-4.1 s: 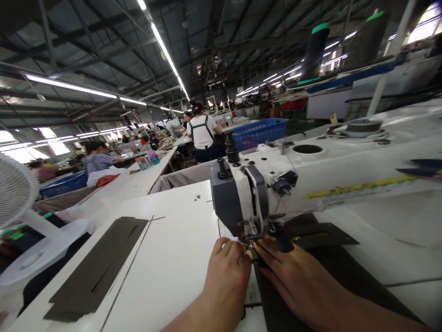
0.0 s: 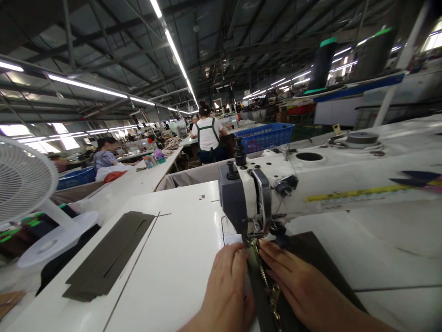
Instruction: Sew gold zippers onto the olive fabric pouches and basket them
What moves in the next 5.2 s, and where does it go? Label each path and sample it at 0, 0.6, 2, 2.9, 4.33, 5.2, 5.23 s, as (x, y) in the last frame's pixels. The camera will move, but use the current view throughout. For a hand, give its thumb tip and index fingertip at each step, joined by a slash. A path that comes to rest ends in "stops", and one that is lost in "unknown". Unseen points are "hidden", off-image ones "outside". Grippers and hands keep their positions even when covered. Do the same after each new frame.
olive fabric pouch with gold zipper: (297, 288) (295, 292) (299, 281) (291, 263) (290, 261) (293, 248) (291, 248)
left hand: (249, 285)/(255, 264) (259, 281)/(266, 275) (266, 297)/(265, 296) (249, 264)/(257, 263) (250, 277)/(261, 268) (254, 276)/(258, 261) (254, 274)/(256, 262)

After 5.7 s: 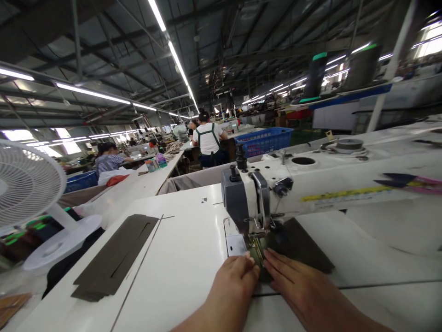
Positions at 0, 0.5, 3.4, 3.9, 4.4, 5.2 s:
olive fabric pouch with gold zipper: (290, 249) (286, 242) (310, 262) (307, 267) (303, 272) (307, 272)
left hand: (258, 277)/(265, 274) (255, 257)/(258, 259) (285, 325)/(293, 316) unknown
right hand: (279, 278)/(261, 266) (276, 256)/(254, 251) unknown

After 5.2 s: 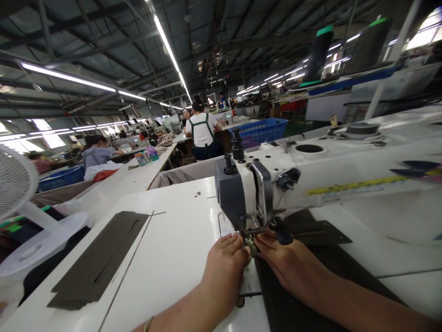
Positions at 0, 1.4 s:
olive fabric pouch with gold zipper: (304, 267) (295, 253)

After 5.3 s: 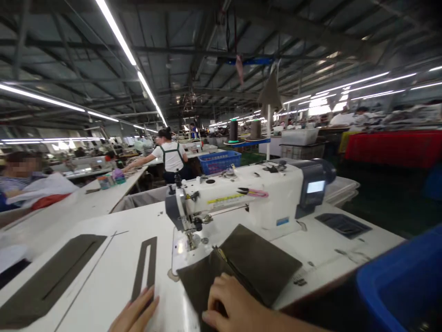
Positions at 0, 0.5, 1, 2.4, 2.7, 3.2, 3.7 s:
olive fabric pouch with gold zipper: (238, 272) (207, 272) (208, 277) (221, 274) (224, 267) (222, 268) (221, 271)
slotted olive fabric strip: hidden (142, 270) (142, 270) (142, 270) (142, 270) (142, 270) (162, 301)
right hand: (210, 316)/(214, 313) (224, 292)/(220, 277) (223, 286)/(224, 290) (231, 241)/(240, 249) (230, 233)/(233, 233) (208, 280)/(197, 258) (209, 277)/(195, 258)

